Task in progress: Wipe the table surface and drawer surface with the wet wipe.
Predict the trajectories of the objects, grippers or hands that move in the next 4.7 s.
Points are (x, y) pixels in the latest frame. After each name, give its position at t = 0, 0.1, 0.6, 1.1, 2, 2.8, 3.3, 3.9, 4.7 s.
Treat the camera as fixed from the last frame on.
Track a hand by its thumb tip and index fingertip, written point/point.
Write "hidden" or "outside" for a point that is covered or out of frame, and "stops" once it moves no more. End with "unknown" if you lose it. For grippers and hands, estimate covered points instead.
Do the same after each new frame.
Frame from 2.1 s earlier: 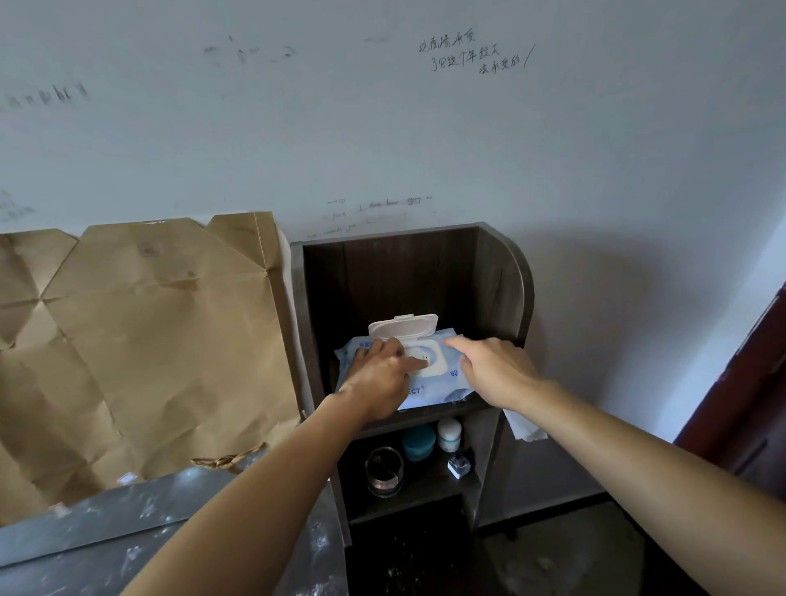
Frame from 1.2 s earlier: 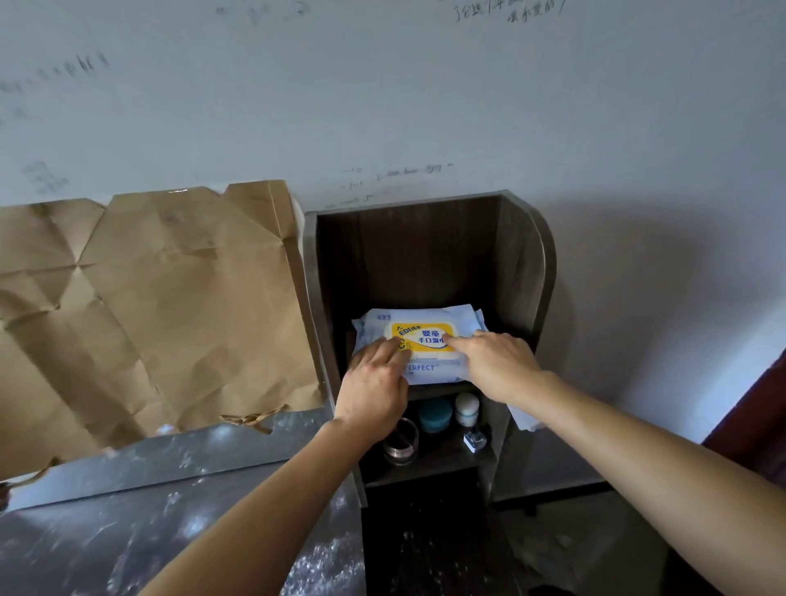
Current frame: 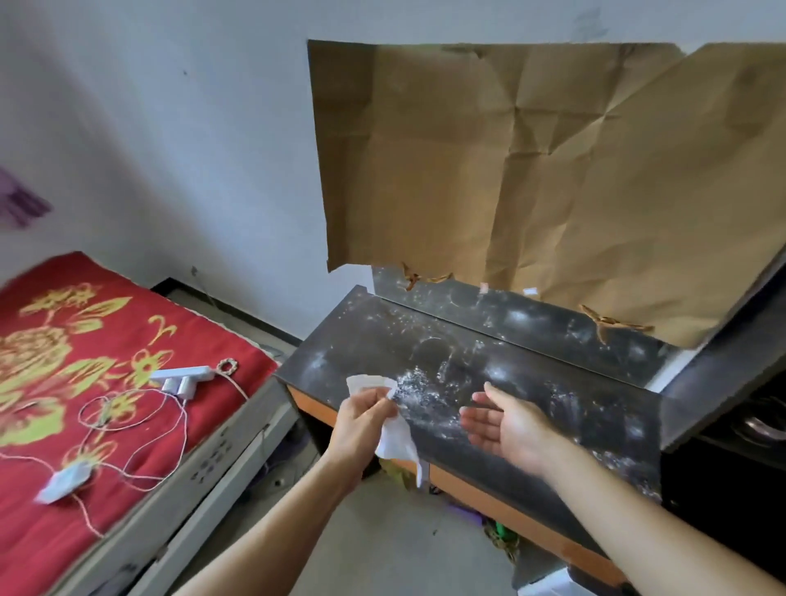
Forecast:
white wet wipe: (391, 428) (369, 420) (337, 369) (349, 337) (351, 335) (352, 283) (354, 288) (325, 338) (326, 339)
left hand: (395, 405)/(391, 421) (371, 396)/(373, 409) (305, 342)/(309, 342) (325, 343)/(326, 332) (296, 332)/(303, 328) (293, 344)/(293, 358) stops
right hand: (481, 389)/(472, 400) (433, 401)/(430, 407) (349, 366)/(348, 374) (367, 320)/(370, 322) (355, 327)/(362, 329) (355, 292)/(353, 287) (356, 302)/(354, 288) (330, 344)/(320, 337) (320, 344)/(325, 343)

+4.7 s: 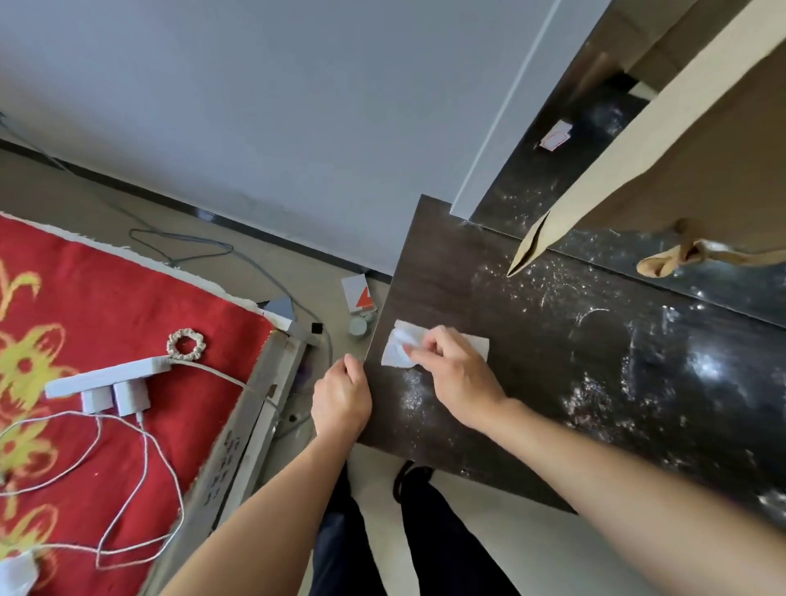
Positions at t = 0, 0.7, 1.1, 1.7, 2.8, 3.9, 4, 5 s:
white wet wipe: (415, 345) (475, 423) (492, 380) (402, 432) (404, 384) (427, 408) (407, 393) (445, 379)
left hand: (344, 358)/(359, 381) (394, 269)/(388, 286) (399, 261)/(391, 290) (399, 263)/(393, 287) (424, 221)/(407, 239) (427, 273)/(437, 240) (428, 273)/(437, 239) (417, 285)/(423, 255)
right hand: (411, 361)/(412, 351) (467, 456)/(473, 425) (485, 410)/(485, 375) (416, 448)/(401, 423) (418, 401)/(400, 375) (440, 437)/(423, 400) (416, 420)/(401, 387) (438, 422)/(439, 385)

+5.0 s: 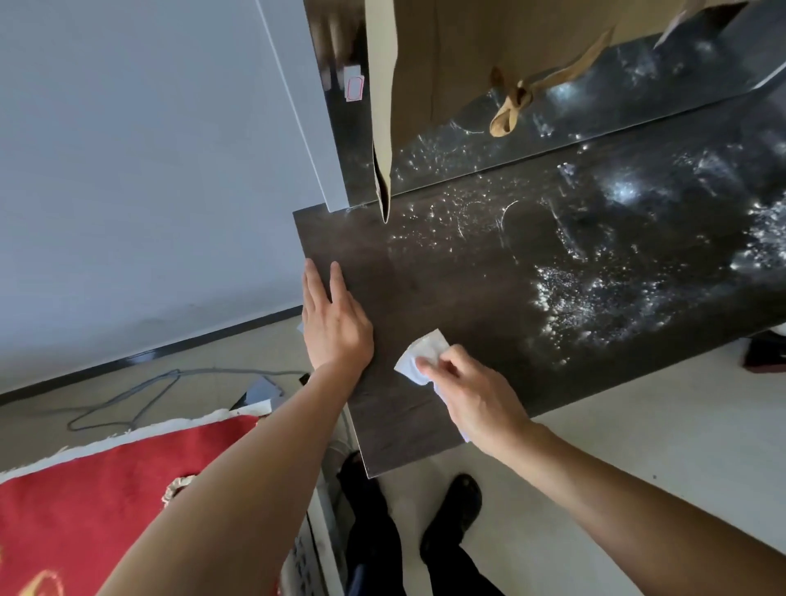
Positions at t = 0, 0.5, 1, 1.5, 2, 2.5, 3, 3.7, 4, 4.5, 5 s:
white wet wipe: (425, 358) (450, 290) (435, 238) (421, 198) (426, 237) (398, 273) (466, 190) (526, 173) (464, 255) (469, 190) (508, 198)
left hand: (344, 294)/(331, 264) (344, 297)/(332, 269) (341, 300)/(331, 267) (336, 301)/(314, 268) (337, 306)/(318, 277) (376, 370)/(348, 345) (387, 358)/(353, 341) (392, 348)/(355, 336) stops
right hand: (445, 399)/(423, 368) (456, 329)/(419, 310) (437, 262)/(405, 244) (434, 223)/(404, 212) (440, 244)/(425, 241) (416, 285)/(387, 288) (463, 216)/(442, 202) (544, 181)/(533, 181) (491, 259)/(480, 262) (496, 208)/(481, 209) (527, 203)/(519, 210)

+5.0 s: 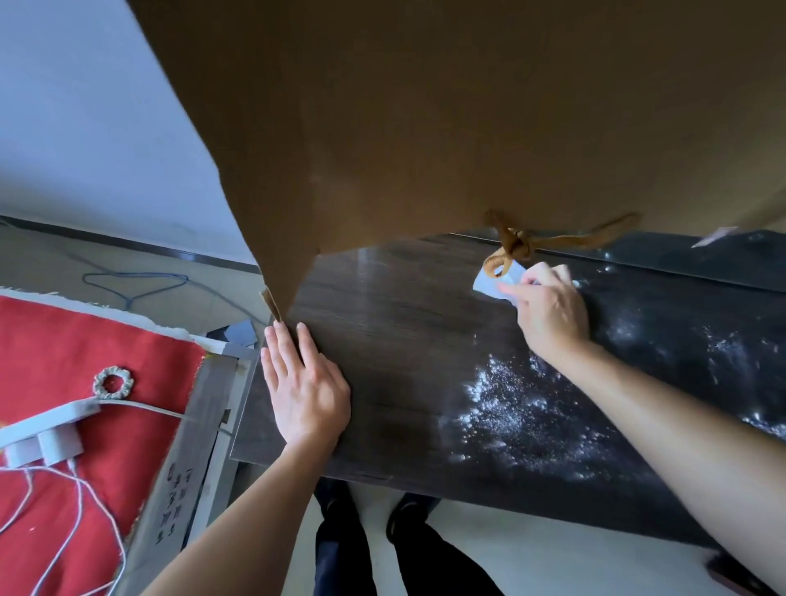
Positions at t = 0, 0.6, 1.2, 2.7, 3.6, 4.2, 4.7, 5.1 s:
white wet wipe: (501, 279) (398, 363) (390, 459) (489, 420) (466, 415) (473, 403) (463, 378) (457, 292)
left hand: (316, 358)/(294, 331) (317, 359)/(297, 331) (319, 368)/(314, 334) (334, 383)/(325, 346) stops
right hand: (516, 293)/(506, 295) (402, 366)/(410, 371) (398, 455)/(395, 461) (472, 440)/(468, 421) (426, 451)/(443, 418) (438, 440)/(453, 408) (473, 403)/(450, 387) (463, 314)/(461, 305)

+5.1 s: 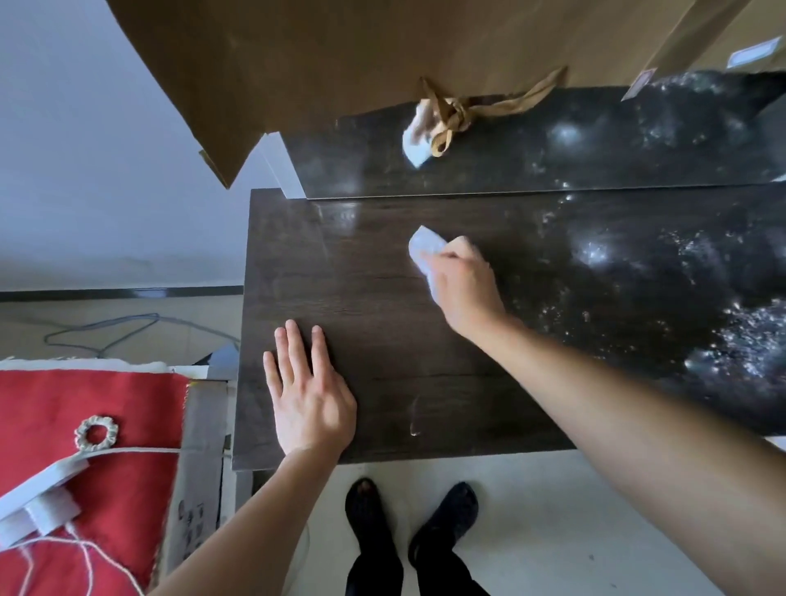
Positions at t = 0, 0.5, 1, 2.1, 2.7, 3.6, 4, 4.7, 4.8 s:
white wet wipe: (427, 252) (407, 298) (396, 399) (555, 374) (554, 277) (521, 230) (545, 246) (515, 216) (508, 219)
left hand: (324, 370)/(308, 334) (325, 369)/(309, 333) (322, 369)/(311, 335) (432, 369)/(417, 333) (436, 367)/(417, 330) (434, 364)/(416, 329) (435, 358)/(417, 326) (436, 340)/(420, 308) (436, 340)/(420, 308)
right hand: (439, 272)/(434, 265) (428, 322)/(404, 304) (411, 430)/(391, 409) (575, 400)/(550, 380) (572, 320)/(543, 289) (541, 273)/(509, 242) (561, 280)/(534, 253) (491, 233)/(491, 216) (494, 236)/(485, 220)

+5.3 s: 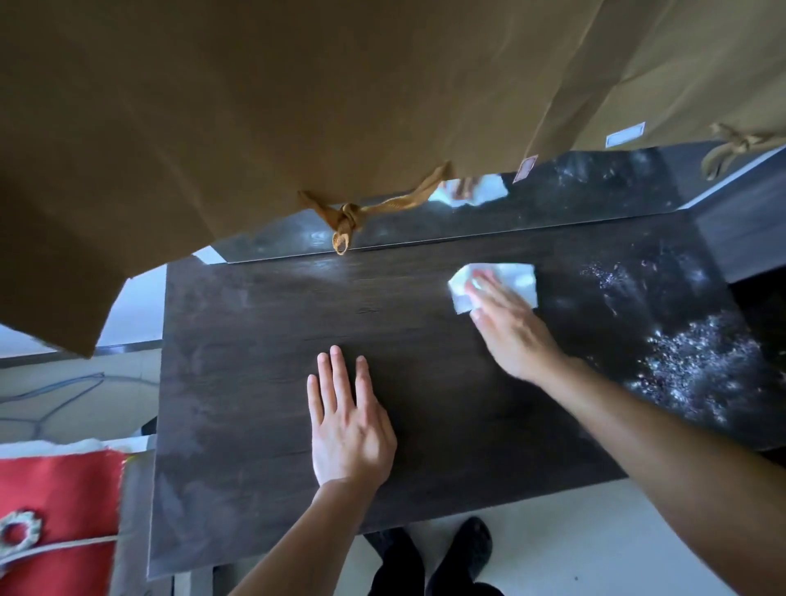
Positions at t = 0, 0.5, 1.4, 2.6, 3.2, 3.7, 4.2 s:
white wet wipe: (494, 284) (571, 285) (569, 451) (579, 450) (591, 317) (561, 276) (542, 310)
left hand: (369, 400)/(353, 364) (371, 399)/(353, 364) (392, 416)/(369, 383) (473, 426)/(440, 392) stops
right hand: (473, 312)/(473, 293) (537, 294)/(549, 271) (562, 486)/(536, 450) (608, 475)/(578, 459) (598, 332)/(587, 326) (574, 298)/(549, 280) (563, 344)/(531, 321)

